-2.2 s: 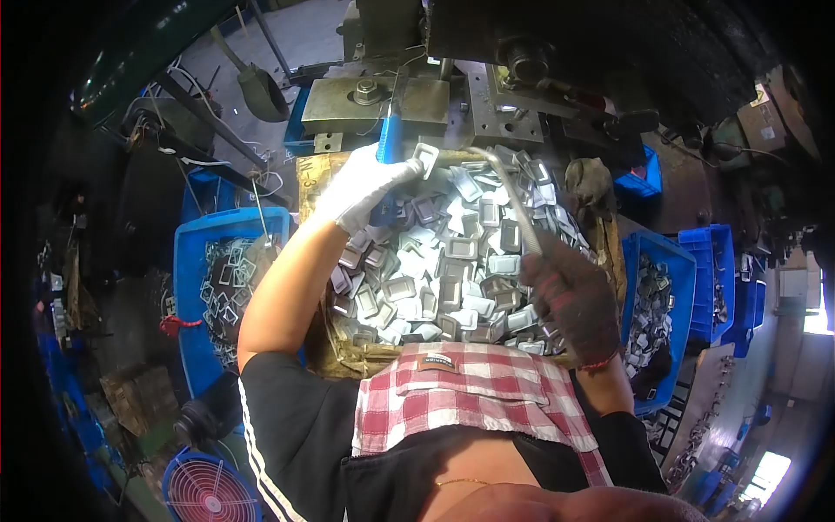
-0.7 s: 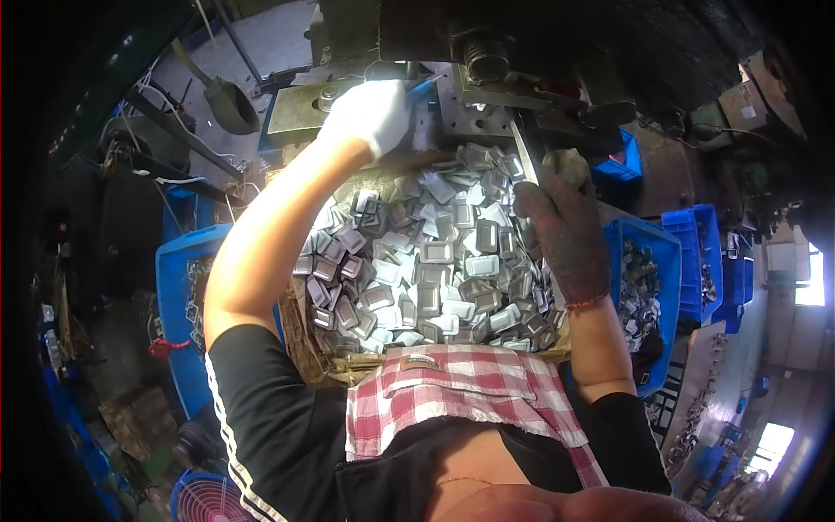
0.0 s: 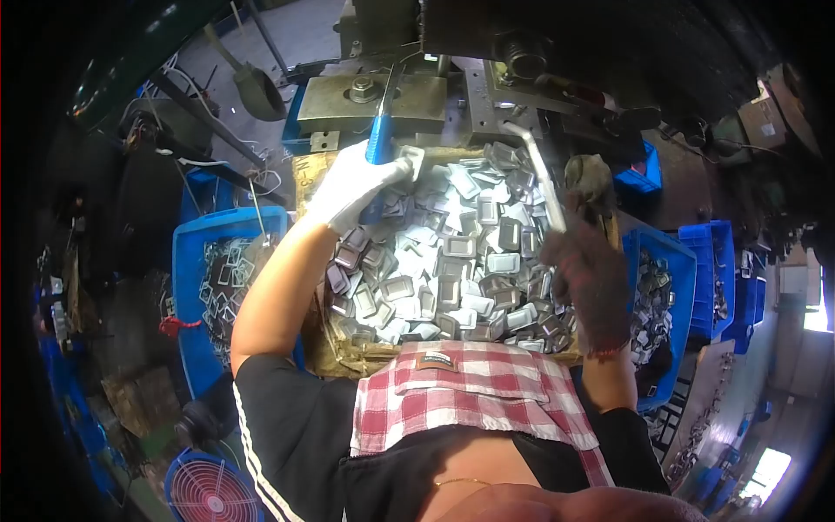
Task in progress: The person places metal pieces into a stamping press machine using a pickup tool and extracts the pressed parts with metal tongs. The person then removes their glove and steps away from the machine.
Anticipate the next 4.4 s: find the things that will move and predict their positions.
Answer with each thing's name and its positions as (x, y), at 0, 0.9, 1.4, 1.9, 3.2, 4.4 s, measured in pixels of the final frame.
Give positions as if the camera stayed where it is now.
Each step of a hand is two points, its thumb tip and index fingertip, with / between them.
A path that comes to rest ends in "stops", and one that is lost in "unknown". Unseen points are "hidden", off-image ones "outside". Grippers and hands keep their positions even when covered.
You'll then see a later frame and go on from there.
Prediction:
blue-handled flat metal tool: (380, 133) (390, 136) (456, 112) (451, 193) (377, 139) (438, 213)
bent-tip metal tongs: (544, 180) (484, 220) (573, 176) (540, 151) (472, 228) (559, 150)
small rectangular metal piece: (411, 162) (418, 172) (541, 122) hidden hidden hidden
left hand: (409, 164)/(405, 159) (419, 173)/(415, 165) (442, 120)/(422, 117) (446, 205)/(428, 188) (408, 173)/(406, 165) (414, 220)/(427, 200)
right hand: (552, 241)/(548, 219) (508, 284)/(506, 256) (577, 225)/(576, 209) (540, 185)/(537, 176) (495, 287)/(497, 251) (559, 187)/(570, 162)

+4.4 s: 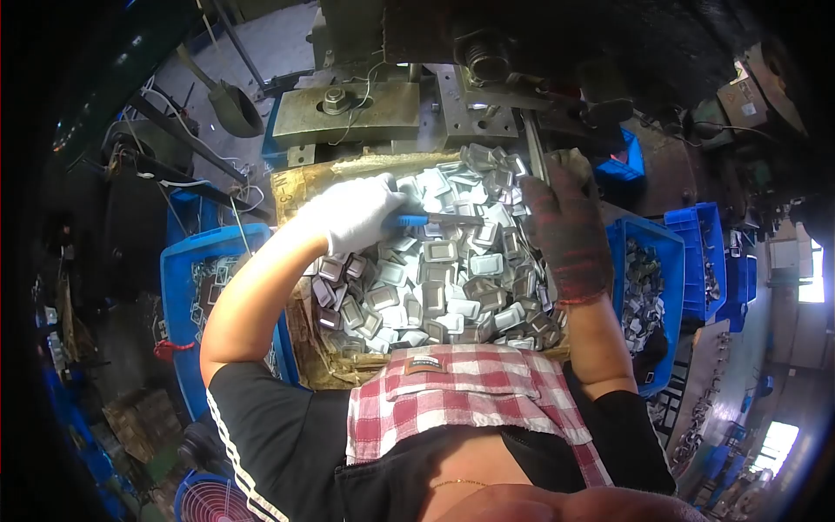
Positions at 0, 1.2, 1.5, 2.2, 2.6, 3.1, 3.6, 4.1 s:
blue-handled flat metal tool: (417, 219) (405, 126) (429, 100) (396, 156) (363, 142) (364, 144) (433, 104) (432, 176)
bent-tip metal tongs: (535, 147) (536, 197) (544, 166) (547, 148) (475, 215) (460, 228) (541, 162) (521, 153)
small rectangular metal piece: hidden (490, 145) (500, 119) hidden hidden hidden hidden hidden
left hand: (394, 229)/(406, 207) (390, 149)/(374, 135) (411, 117)/(402, 117) (396, 176)/(393, 160) (400, 170)/(397, 170) (397, 176)/(393, 177) (408, 123)/(401, 121) (421, 189)/(407, 178)
right hand: (537, 185)/(547, 158) (553, 253)/(550, 229) (557, 210)/(554, 197) (546, 189)/(548, 170) (497, 278)/(494, 251) (486, 284)/(481, 252) (546, 203)/(545, 185) (528, 207)/(521, 186)

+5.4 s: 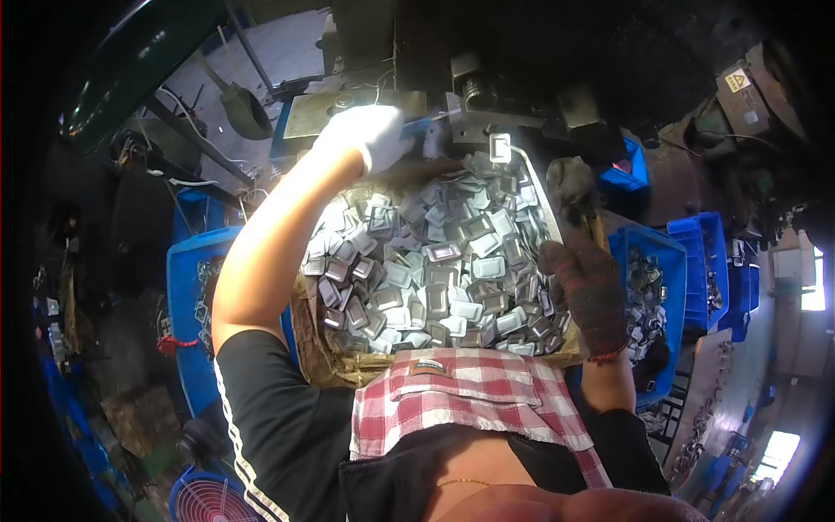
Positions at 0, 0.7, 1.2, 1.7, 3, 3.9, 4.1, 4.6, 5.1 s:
blue-handled flat metal tool: (417, 125) (425, 211) (361, 146) (375, 150) (424, 118) (398, 188) (359, 155) (368, 151) (395, 150)
bent-tip metal tongs: (543, 198) (523, 156) (486, 210) (462, 220) (550, 184) (550, 167) (512, 200) (466, 223) (521, 214)
small rectangular metal piece: hidden hidden (395, 165) (404, 170) (513, 131) hidden hidden hidden hidden
small rectangular metal piece: hidden hidden hidden hidden hidden hidden (383, 178) (398, 171) (476, 160)
left hand: (411, 143)/(382, 135) (403, 218)/(402, 197) (393, 164)/(388, 167) (402, 175)/(403, 169) (412, 136)/(393, 124) (370, 194)/(370, 176) (383, 178)/(374, 178) (402, 171)/(403, 171) (392, 172)/(371, 165)
right hand: (552, 253)/(553, 231) (527, 190)/(536, 170) (505, 269)/(501, 242) (491, 277)/(486, 249) (555, 240)/(557, 214) (549, 216)/(551, 198) (525, 259)/(523, 236) (499, 285)/(487, 247) (535, 270)/(532, 250)

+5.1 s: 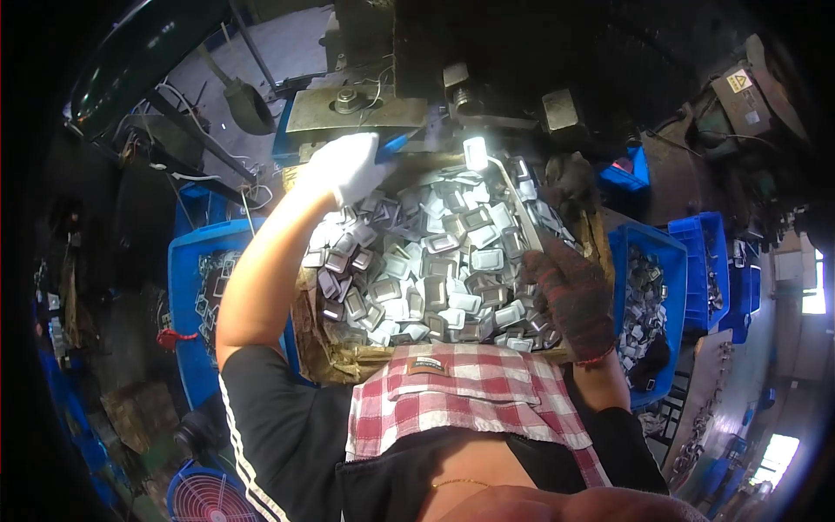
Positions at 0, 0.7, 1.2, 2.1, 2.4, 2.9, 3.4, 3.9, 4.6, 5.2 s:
blue-handled flat metal tool: (395, 144) (430, 189) (412, 197) (364, 146) (435, 110) (388, 142) (479, 199) (350, 162) (399, 139) (417, 169)
bent-tip metal tongs: (519, 206) (521, 149) (547, 174) (469, 226) (547, 183) (517, 150) (576, 171) (459, 237) (532, 208) (520, 151)
small rectangular metal piece: hidden hidden hidden (410, 177) (506, 133) hidden hidden hidden hidden hidden
small rectangular metal piece: hidden hidden hidden hidden hidden hidden hidden (386, 187) (487, 151) hidden
left hand: (392, 165)/(372, 158) (426, 206)/(414, 179) (404, 208)/(404, 188) (390, 167)/(379, 170) (422, 126)/(403, 122) (392, 161)/(372, 153) (462, 192)/(457, 184) (382, 190)/(377, 188) (398, 165)/(372, 156) (413, 189)/(388, 184)
right hand: (534, 262)/(531, 242) (524, 184)/(528, 167) (550, 226)/(558, 205) (500, 278)/(491, 251) (558, 236)/(554, 212) (518, 187)/(516, 180) (573, 221)/(572, 200) (491, 295)/(484, 266) (545, 262)/(541, 238) (527, 187)/(526, 178)

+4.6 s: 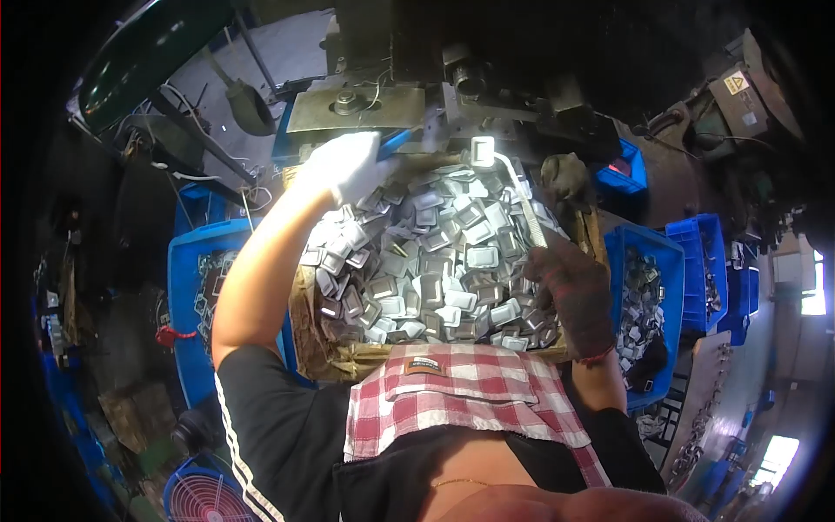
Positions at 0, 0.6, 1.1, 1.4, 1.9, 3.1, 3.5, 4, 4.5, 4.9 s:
blue-handled flat metal tool: (397, 140) (415, 169) (361, 137) (373, 141) (388, 150) (370, 142) (377, 144) (399, 148) (425, 120) (430, 168)
bent-tip metal tongs: (527, 206) (516, 151) (523, 184) (465, 215) (497, 206) (511, 190) (465, 214) (518, 206) (529, 153) (524, 146)
small rectangular metal piece: hidden hidden (397, 160) (406, 161) (447, 154) hidden hidden hidden hidden hidden
small rectangular metal piece: hidden hidden hidden hidden hidden (402, 165) (407, 166) (470, 155) hidden hidden
left hand: (396, 165)/(370, 156) (410, 188)/(386, 184) (395, 164)/(387, 165) (410, 165)/(410, 169) (388, 174)/(365, 166) (402, 172)/(397, 170) (413, 172)/(414, 168) (391, 174)/(373, 165) (424, 133)/(409, 129) (413, 178)/(404, 165)
right hand: (540, 260)/(537, 237) (522, 186)/(521, 177) (532, 241)/(532, 219) (497, 271)/(488, 247) (517, 261)/(510, 237) (526, 243)/(524, 222) (491, 271)/(485, 246) (533, 260)/(529, 239) (537, 189)/(534, 172) (536, 179)/(528, 167)

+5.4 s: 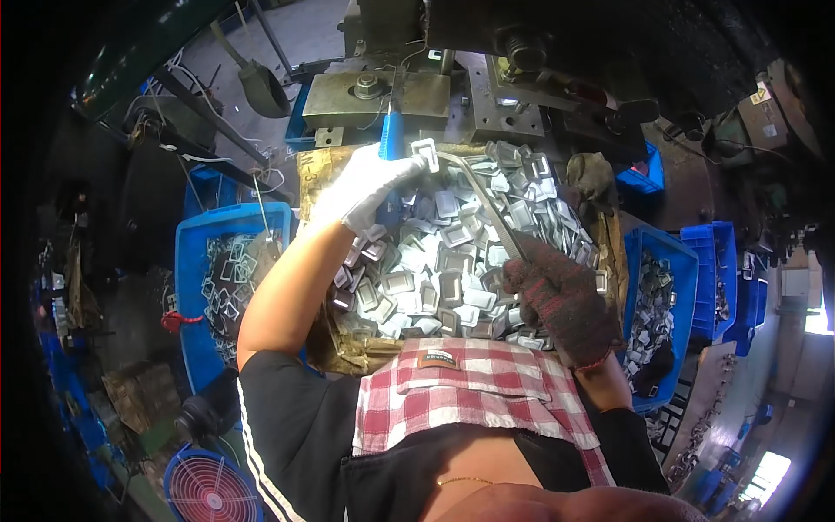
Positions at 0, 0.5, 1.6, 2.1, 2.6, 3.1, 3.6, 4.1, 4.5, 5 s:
blue-handled flat metal tool: (391, 132) (394, 138) (447, 192) (391, 131) (395, 135) (421, 124) (451, 101) (435, 194) (384, 134) (389, 138)
bent-tip metal tongs: (491, 209) (520, 202) (557, 147) (489, 209) (483, 217) (517, 216) (550, 148) (578, 156) (518, 206) (477, 222)
small rectangular metal piece: (425, 155) (466, 148) hidden hidden hidden hidden hidden hidden hidden hidden
small rectangular metal piece: hidden hidden hidden (419, 157) (423, 160) (463, 158) hidden hidden hidden hidden
small rectangular metal piece: hidden hidden hidden hidden hidden hidden hidden hidden (415, 156) (424, 171)
left hand: (423, 162)/(422, 162) (410, 164)/(396, 161) (424, 197)/(432, 177) (419, 162)/(417, 156) (430, 166)/(426, 162) (432, 156)/(418, 152) (438, 117)/(425, 118) (427, 209)/(413, 189) (413, 162)/(407, 158) (422, 161)/(417, 158)
right hand: (519, 270)/(512, 246) (536, 265)/(532, 236) (555, 189)/(560, 171) (514, 271)/(508, 244) (507, 277)/(503, 250) (533, 269)/(530, 243) (549, 181)/(548, 175) (572, 196)/(580, 176) (536, 263)/(528, 236) (504, 279)/(501, 252)

